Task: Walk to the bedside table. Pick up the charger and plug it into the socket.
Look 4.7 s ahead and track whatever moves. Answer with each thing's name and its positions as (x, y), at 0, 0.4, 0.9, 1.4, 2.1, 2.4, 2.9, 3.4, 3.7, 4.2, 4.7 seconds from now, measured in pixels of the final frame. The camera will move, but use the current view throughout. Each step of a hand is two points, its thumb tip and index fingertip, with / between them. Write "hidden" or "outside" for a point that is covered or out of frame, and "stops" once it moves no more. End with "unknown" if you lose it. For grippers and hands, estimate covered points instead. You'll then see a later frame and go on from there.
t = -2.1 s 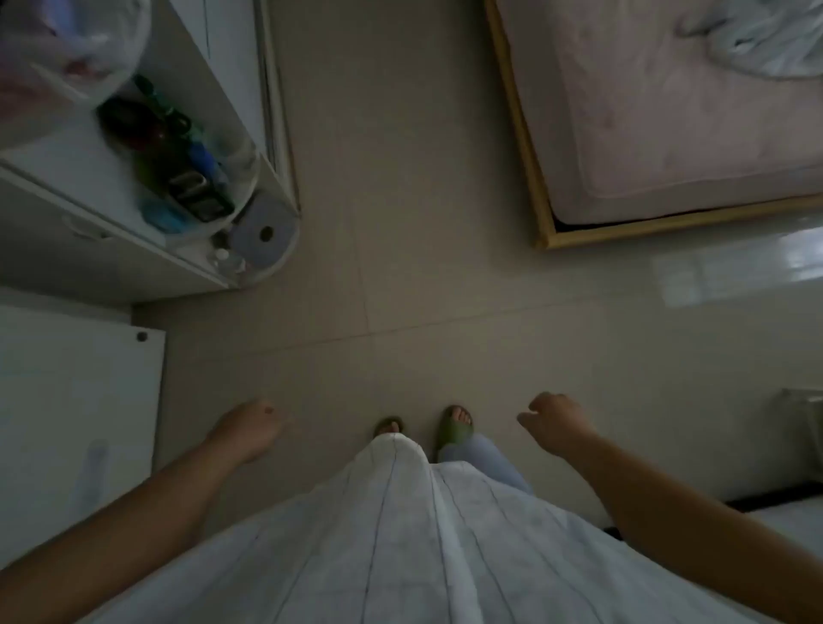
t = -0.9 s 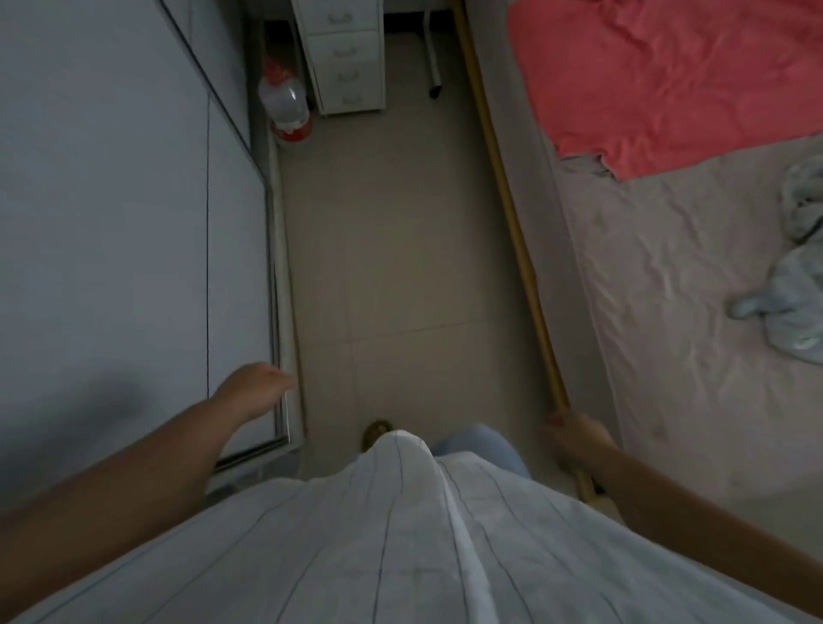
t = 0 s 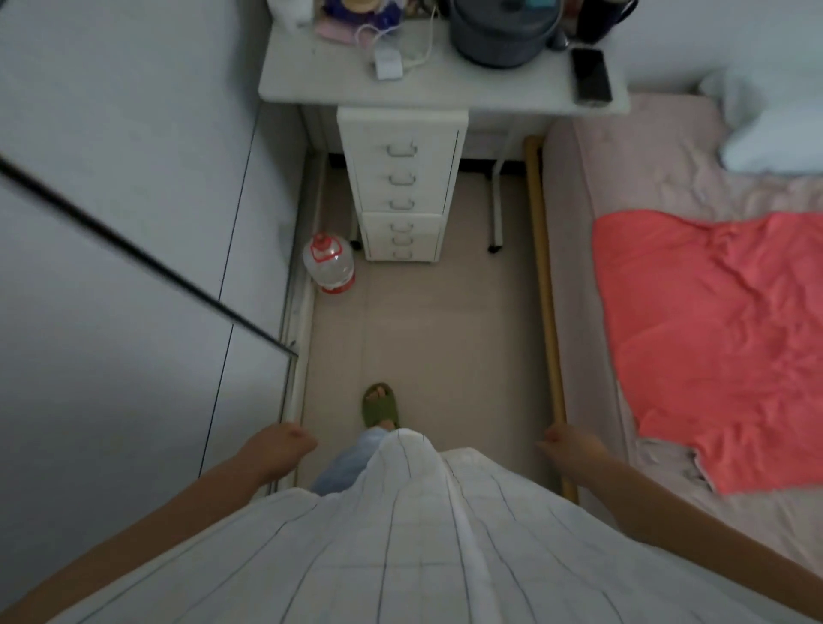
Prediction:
white charger plug: (388, 63) (388, 63) (388, 63) (388, 63) (385, 65) outside outside outside outside outside outside
white charging cable: (409, 54) (409, 54) (409, 54) (409, 54) (415, 63) (397, 65) (419, 10) (412, 44) (412, 51) (412, 59) (416, 70)
left hand: (315, 440)/(310, 447) (299, 224)/(297, 238) (336, 130)/(335, 135) (332, 40)/(319, 45) (338, 65)/(328, 58) (378, 11)/(366, 17) outside outside stops
right hand: (537, 442)/(546, 454) (500, 283)/(512, 301) (491, 115)/(502, 134) (406, 34)/(413, 39) (382, 53)/(389, 49) outside outside outside outside outside outside

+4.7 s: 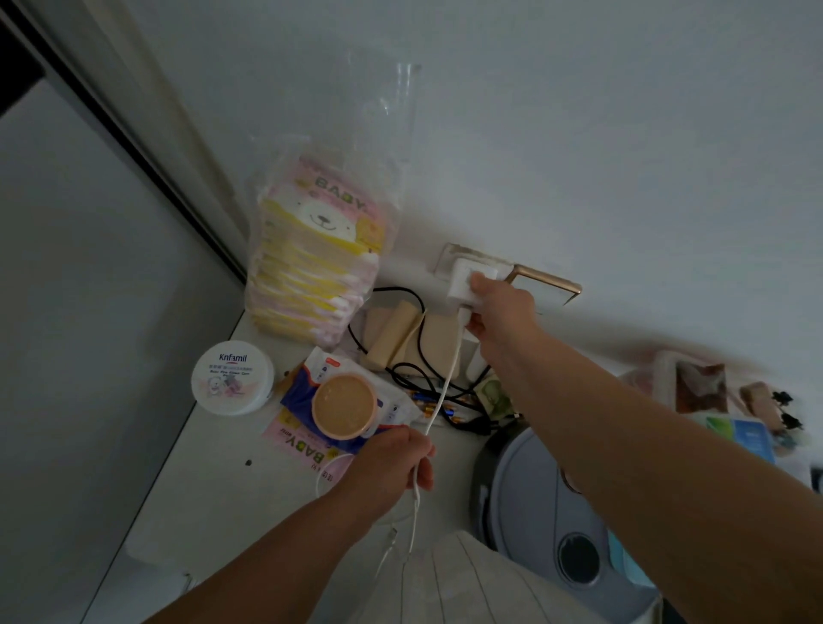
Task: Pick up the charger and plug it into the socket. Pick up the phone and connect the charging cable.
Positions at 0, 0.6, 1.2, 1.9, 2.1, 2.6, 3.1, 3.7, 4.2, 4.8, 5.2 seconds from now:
white charging cable: (417, 476) (399, 496) (399, 496) (383, 505) (386, 506) (425, 618) outside outside outside outside outside
left hand: (425, 439)/(436, 454) (410, 455)/(414, 464) (312, 546)/(299, 545) (317, 570)/(308, 593) (330, 589)/(320, 613) outside outside outside outside outside outside
right hand: (467, 275)/(476, 285) (478, 278)/(470, 289) (411, 513)/(420, 493) (383, 563)/(372, 579) (433, 607)/(420, 613) outside outside outside outside outside unknown

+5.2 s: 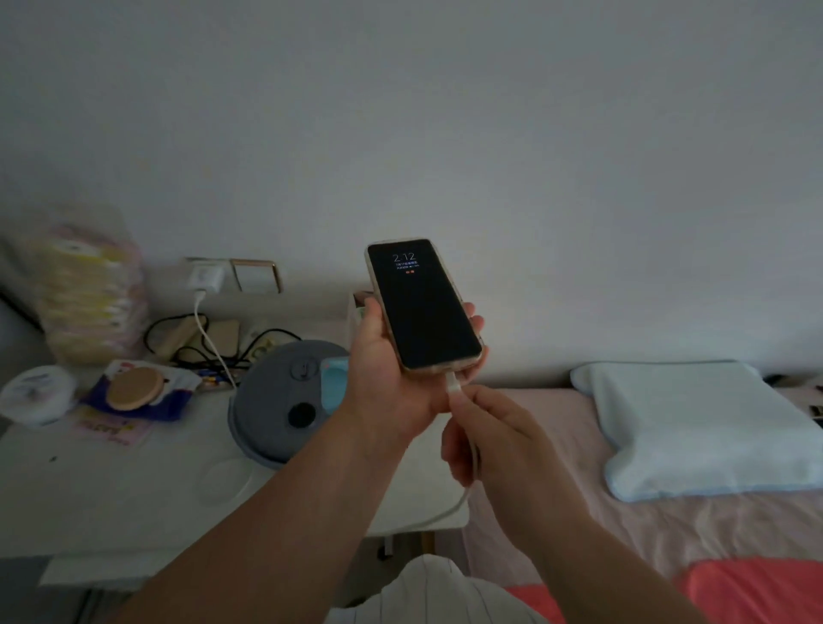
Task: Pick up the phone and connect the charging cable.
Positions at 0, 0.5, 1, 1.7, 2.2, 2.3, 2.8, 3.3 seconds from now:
white charging cable: (431, 520) (432, 529) (418, 539) (394, 543) (390, 536) (388, 553) (360, 576) (357, 563)
black smartphone: (423, 305) (423, 313) (421, 323) (415, 339) (424, 432) (421, 448) (413, 486) (414, 485)
left hand: (384, 294)/(450, 286) (379, 304)/(449, 294) (374, 315)/(445, 308) (381, 329)/(417, 325) (400, 424)/(415, 425) (398, 441)/(408, 440) (389, 478)/(398, 479) (393, 474)/(394, 477)
right hand: (453, 389)/(435, 423) (453, 393)/(435, 431) (445, 403)/(427, 431) (448, 391)/(435, 386) (443, 452)/(440, 433) (441, 468)/(438, 449) (439, 510)/(433, 488) (439, 504)/(431, 487)

